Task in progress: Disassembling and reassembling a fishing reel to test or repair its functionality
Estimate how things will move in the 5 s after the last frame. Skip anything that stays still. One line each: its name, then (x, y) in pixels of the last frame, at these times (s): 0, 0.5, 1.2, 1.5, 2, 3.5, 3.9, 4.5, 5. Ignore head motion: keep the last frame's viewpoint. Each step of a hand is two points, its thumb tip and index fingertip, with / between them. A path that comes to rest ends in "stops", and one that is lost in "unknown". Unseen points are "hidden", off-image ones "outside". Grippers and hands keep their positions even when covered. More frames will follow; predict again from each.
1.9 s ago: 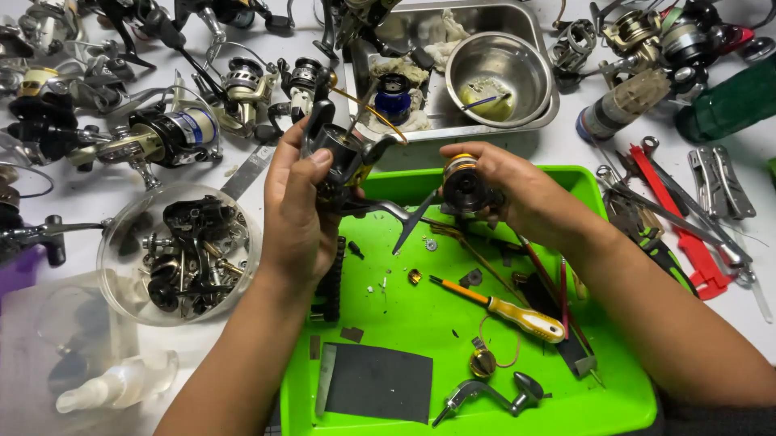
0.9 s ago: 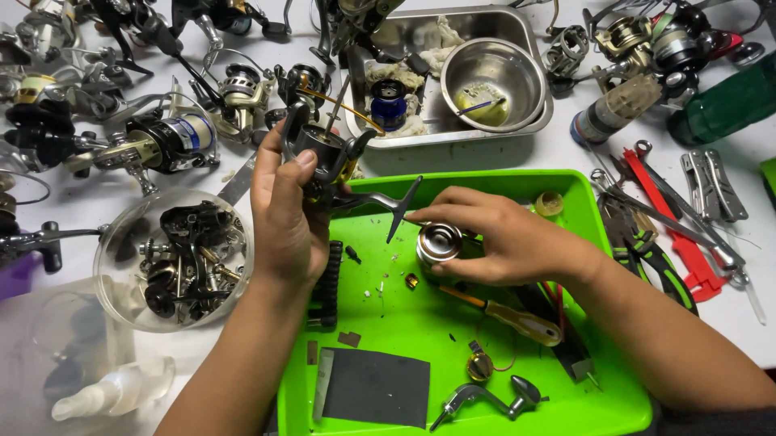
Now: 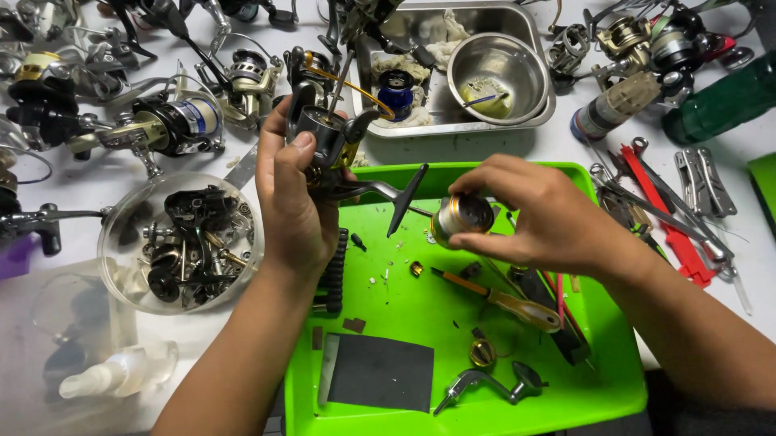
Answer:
dark grey spinning reel body with gold bail: (325, 151) (353, 160) (400, 202) (399, 195) (375, 175) (399, 196) (407, 200) stops
gold-rimmed spool with white line: (462, 218) (434, 310) stops
black drag knob: hidden hidden (502, 183) (523, 174) hidden (525, 172) (516, 183) stops
small dark washer: hidden hidden hidden (474, 180) (534, 167) hidden hidden hidden hidden
left hand: (306, 141)/(299, 103) (349, 154)/(332, 108) (416, 211)/(410, 155) (419, 211)/(412, 155) (383, 183)/(377, 129) (422, 213)/(412, 153) (425, 218)/(421, 158) stops
right hand: (457, 250)/(453, 194) (438, 346)/(421, 289) (446, 201)/(446, 180) (473, 189)/(474, 176) (545, 174)/(530, 158) (487, 188)/(484, 161) (472, 198)/(470, 178) (473, 195)/(470, 176) (465, 203)/(465, 182)

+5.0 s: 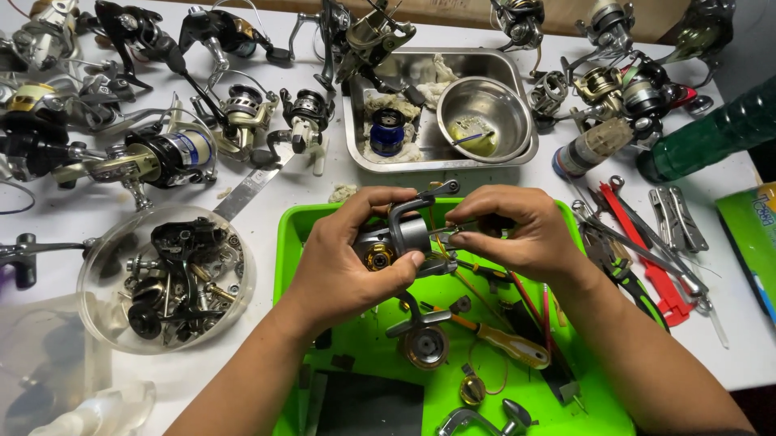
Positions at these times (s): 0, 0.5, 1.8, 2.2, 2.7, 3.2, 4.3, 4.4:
dark grey spinning reel body with gold bail: (398, 240) (401, 246) (401, 245) (402, 247) (378, 223) (338, 191) stops
small white toothed washer: hidden (439, 235) (443, 236) (443, 237) (419, 265) (398, 291) hidden hidden
left hand: (417, 260)/(415, 200) (419, 264)/(421, 207) (419, 264)/(420, 204) (421, 266)/(420, 205) (403, 235)/(386, 179) (338, 189)/(315, 145) (351, 195)/(327, 148) (351, 195)/(326, 148)
right hand: (452, 240)/(452, 221) (444, 248)/(447, 230) (441, 246)/(441, 233) (444, 244)/(443, 235) (489, 190)/(482, 187) (425, 259)/(422, 245) (427, 275)/(434, 266) (429, 277)/(430, 267)

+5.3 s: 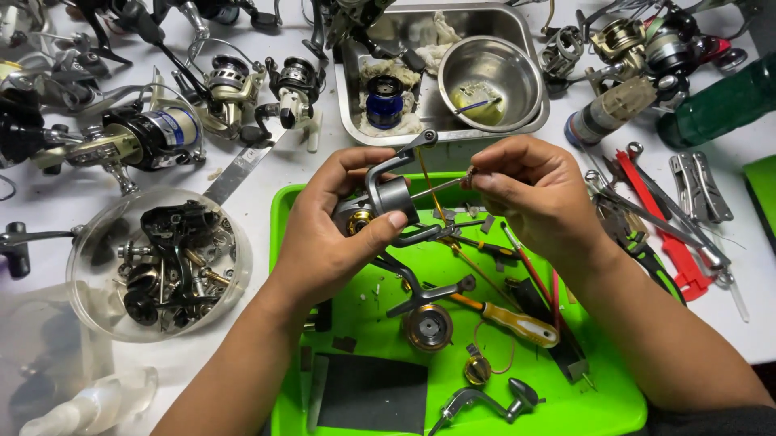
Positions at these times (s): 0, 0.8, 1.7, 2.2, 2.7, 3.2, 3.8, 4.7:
dark grey spinning reel body with gold bail: (381, 208) (393, 230) (410, 264) (409, 262) (426, 259) (388, 244) (330, 183) (328, 176)
small dark washer: (469, 179) (490, 211) hidden hidden hidden (492, 205) hidden hidden
left hand: (402, 218)/(391, 162) (412, 255)/(414, 188) (427, 280)/(435, 232) (423, 272)/(434, 222) (439, 307)/(453, 260) (409, 258)/(401, 201) (344, 194)/(304, 131) (334, 184)/(302, 124)
right hand: (479, 184)/(477, 163) (499, 208)/(478, 211) (512, 233)/(501, 246) (507, 225)/(495, 240) (506, 229)/(499, 251) (516, 207)/(504, 221) (449, 203)/(420, 190) (454, 292)/(452, 271)

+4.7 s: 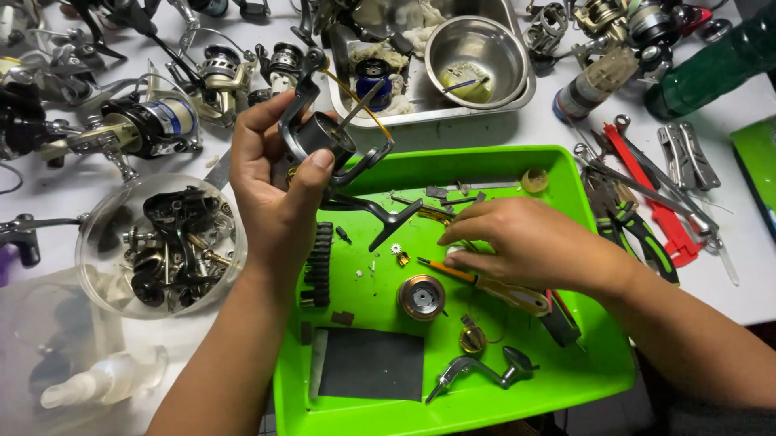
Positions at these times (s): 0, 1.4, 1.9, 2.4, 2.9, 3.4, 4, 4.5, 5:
dark grey spinning reel body with gold bail: (318, 150) (370, 189) (368, 182) (351, 175) (359, 177) (359, 191) (360, 190) (354, 189) (364, 197)
gold-rimmed spool with white line: (421, 297) (455, 115) (441, 132) (422, 143) (417, 160) (407, 175) (411, 179) (400, 175) (409, 188)
left hand: (324, 156)/(291, 101) (398, 206)/(366, 138) (393, 197)/(363, 132) (374, 182)/(360, 133) (380, 187)/(371, 134) (409, 215)/(383, 140) (372, 162)/(379, 128) (351, 141)/(372, 123) (364, 150)/(385, 133)
right hand: (447, 262)/(444, 245) (483, 93)/(452, 93) (478, 117)/(472, 112) (462, 164)/(463, 140) (446, 194)/(448, 146) (439, 208)/(432, 143) (445, 156)/(425, 169) (474, 143)/(426, 132) (443, 148)/(451, 187)

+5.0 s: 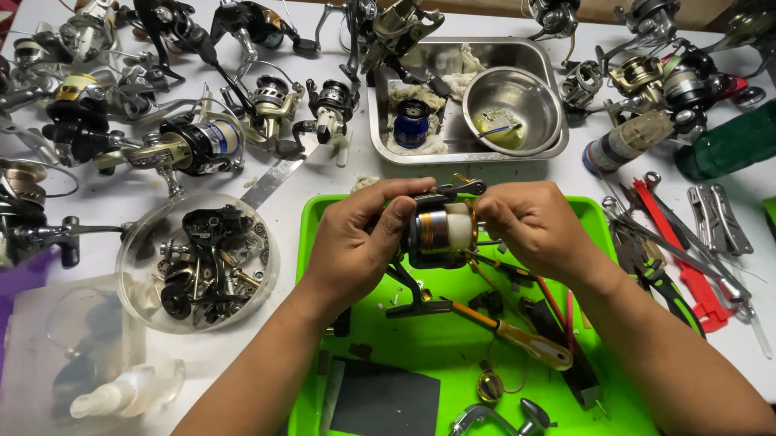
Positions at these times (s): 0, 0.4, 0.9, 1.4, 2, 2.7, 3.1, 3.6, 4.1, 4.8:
right hand: (481, 195)/(484, 232) (487, 188)/(467, 216) (469, 239)/(457, 188) (468, 262)/(456, 180) (490, 192)/(468, 228) (480, 195)/(487, 248) (454, 253)/(446, 207) (493, 190)/(472, 237) (462, 233)/(449, 192) (497, 183)/(480, 234)

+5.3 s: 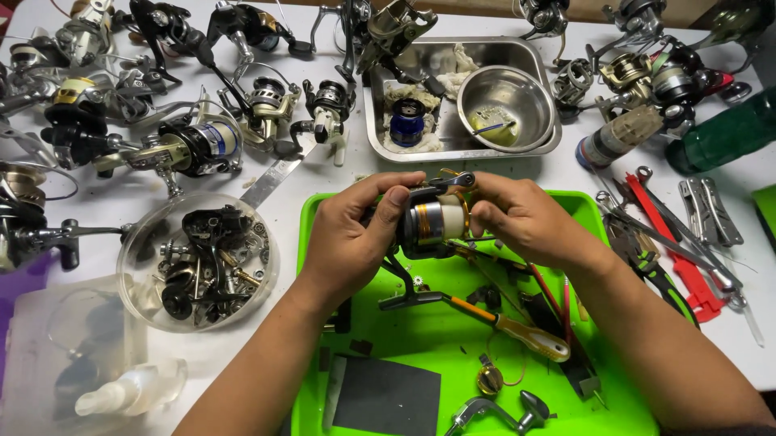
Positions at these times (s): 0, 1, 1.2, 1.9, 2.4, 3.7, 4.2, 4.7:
dark grey spinning reel body with gold bail: (395, 230) (396, 229) (396, 229) (393, 229) (325, 167) (305, 177) (325, 166) (323, 177)
gold-rimmed spool with white line: (438, 220) (438, 220) (437, 220) (436, 218) (330, 128) (300, 146) (316, 137) (310, 142)
yellow-handled screwdriver: (514, 329) (514, 329) (514, 329) (514, 329) (514, 329) (593, 302) (521, 353) (522, 370)
left hand: (402, 186)/(423, 174) (400, 183)/(422, 173) (401, 185)/(422, 173) (399, 184)/(417, 174) (331, 154)/(295, 111) (292, 149)/(308, 128) (312, 149)/(303, 133) (310, 151)/(323, 142)
right hand: (469, 204)/(450, 198) (449, 256)/(438, 186) (450, 258)/(441, 188) (502, 174)/(454, 208) (472, 208)/(468, 177) (597, 322)/(602, 305) (536, 375)/(542, 354) (520, 319)/(510, 287)

